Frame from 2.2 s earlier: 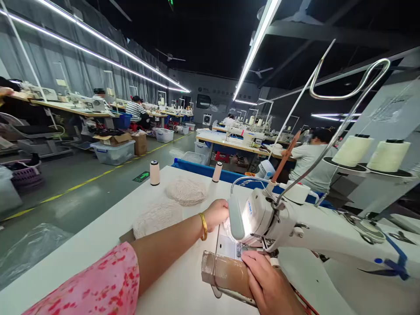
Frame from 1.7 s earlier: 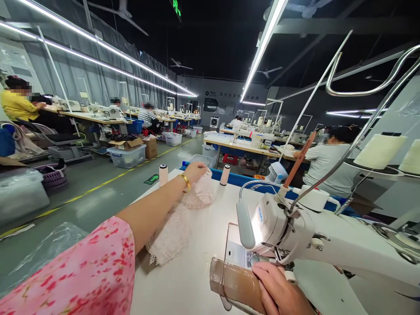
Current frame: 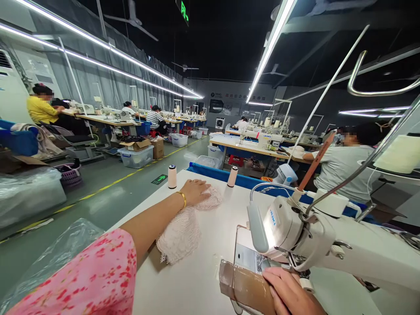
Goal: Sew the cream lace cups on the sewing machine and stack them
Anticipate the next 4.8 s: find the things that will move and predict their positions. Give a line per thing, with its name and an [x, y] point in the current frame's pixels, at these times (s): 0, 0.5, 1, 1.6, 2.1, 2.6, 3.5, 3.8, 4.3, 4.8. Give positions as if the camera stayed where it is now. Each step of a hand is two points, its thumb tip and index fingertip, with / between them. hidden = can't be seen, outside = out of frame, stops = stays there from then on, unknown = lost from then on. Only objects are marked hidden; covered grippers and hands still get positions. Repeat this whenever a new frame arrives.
cream lace cup: [180, 236] [169, 251] [188, 290] outside outside outside outside outside outside [283, 307]
left hand: [210, 193]/[210, 185] [183, 237]/[181, 230] [209, 259]/[206, 265] [262, 295]/[249, 285] [262, 291]/[251, 291] [266, 293]/[261, 283] [265, 297]/[254, 292] [267, 293]/[257, 298] [254, 275]/[256, 279] [259, 272]/[254, 288]

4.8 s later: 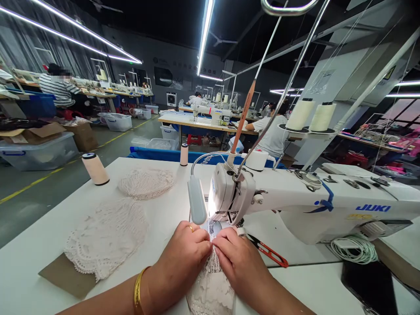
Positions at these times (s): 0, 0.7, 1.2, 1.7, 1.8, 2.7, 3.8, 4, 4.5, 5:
cream lace cup: [211, 282] [214, 275] [214, 270] [215, 243] [216, 240] [214, 241] [218, 246] [217, 238] [214, 239] [216, 234]
left hand: [208, 242]/[205, 256] [206, 244]/[208, 253] [205, 254]/[206, 255] [203, 243]/[203, 252] [205, 237]/[207, 243] [215, 249]/[203, 260] [208, 242]/[204, 256] [215, 235]/[200, 252] [206, 255]/[206, 271] [206, 243]/[208, 256]
right hand: [221, 245]/[214, 254] [225, 239]/[214, 239] [227, 239]/[216, 237] [224, 248]/[218, 253] [225, 240]/[219, 244] [225, 239]/[220, 247] [213, 254]/[216, 245] [224, 239]/[215, 240] [230, 261]/[217, 270] [229, 251]/[214, 253]

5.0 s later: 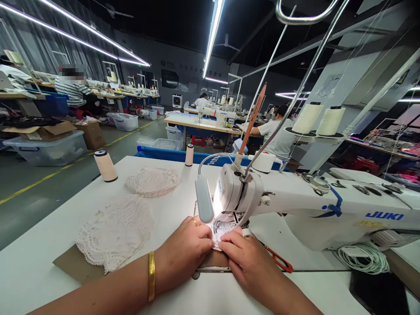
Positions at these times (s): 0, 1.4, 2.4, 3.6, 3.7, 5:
cream lace cup: [220, 234] [211, 230] [217, 259] [215, 235] [215, 232] [200, 222]
left hand: [210, 243]/[212, 255] [207, 237]/[208, 228] [207, 253]/[206, 262] [208, 254]/[208, 268] [207, 251]/[208, 264] [198, 251]/[193, 255]
right hand: [233, 252]/[218, 253] [232, 242]/[217, 237] [234, 252]/[227, 262] [232, 256]/[217, 259] [232, 254]/[217, 255] [236, 250]/[227, 262]

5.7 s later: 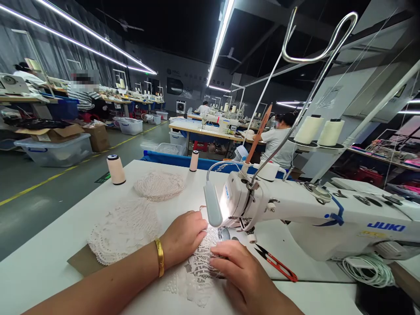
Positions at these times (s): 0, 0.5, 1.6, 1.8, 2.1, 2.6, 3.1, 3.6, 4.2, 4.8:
cream lace cup: [199, 267] [204, 284] [217, 288] [217, 288] [220, 292] outside [235, 298] [229, 292] [230, 281] [227, 265]
left hand: [202, 229]/[198, 236] [207, 241]/[203, 249] [215, 243]/[223, 251] [214, 243]/[216, 255] [215, 244]/[219, 254] [235, 295]/[228, 300] [217, 250]/[214, 267] [217, 248]/[215, 261] [217, 247]/[215, 262] [216, 244]/[215, 255]
right hand: [230, 272]/[212, 267] [222, 296]/[214, 288] [229, 254]/[228, 262] [229, 255]/[228, 261] [228, 255]/[222, 253] [242, 290]/[253, 293] [230, 247]/[232, 254] [229, 257]/[223, 265] [232, 250]/[220, 252] [234, 245]/[223, 243]

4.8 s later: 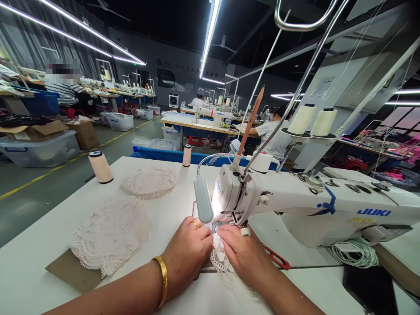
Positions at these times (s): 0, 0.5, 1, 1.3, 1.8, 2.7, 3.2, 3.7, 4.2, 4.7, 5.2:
cream lace cup: [221, 260] [220, 249] [222, 233] [222, 234] [221, 238] [220, 238] [217, 238] [212, 231] [206, 241] [211, 244] [210, 243]
left hand: [209, 240]/[208, 251] [209, 236]/[210, 247] [208, 243]/[210, 246] [213, 237]/[213, 244] [213, 249]/[209, 261] [208, 247]/[207, 255] [206, 233]/[206, 243] unknown
right hand: [228, 240]/[216, 238] [227, 241]/[216, 238] [229, 233]/[226, 242] [228, 235]/[224, 243] [221, 260]/[224, 265] [221, 255]/[216, 254] [223, 249]/[214, 244] [225, 249]/[216, 241] [225, 248]/[214, 247] [227, 249]/[217, 253] [227, 248]/[215, 251]

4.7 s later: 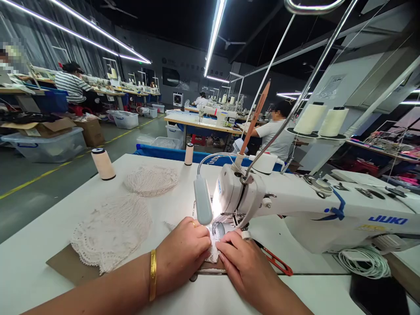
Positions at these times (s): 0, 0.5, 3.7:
cream lace cup: [210, 245] [209, 245] [154, 179]
left hand: [207, 244]/[204, 256] [207, 243]/[205, 256] [145, 158]/[142, 157]
right hand: [227, 251]/[216, 255] [227, 250]/[215, 253] [224, 246]/[214, 240]

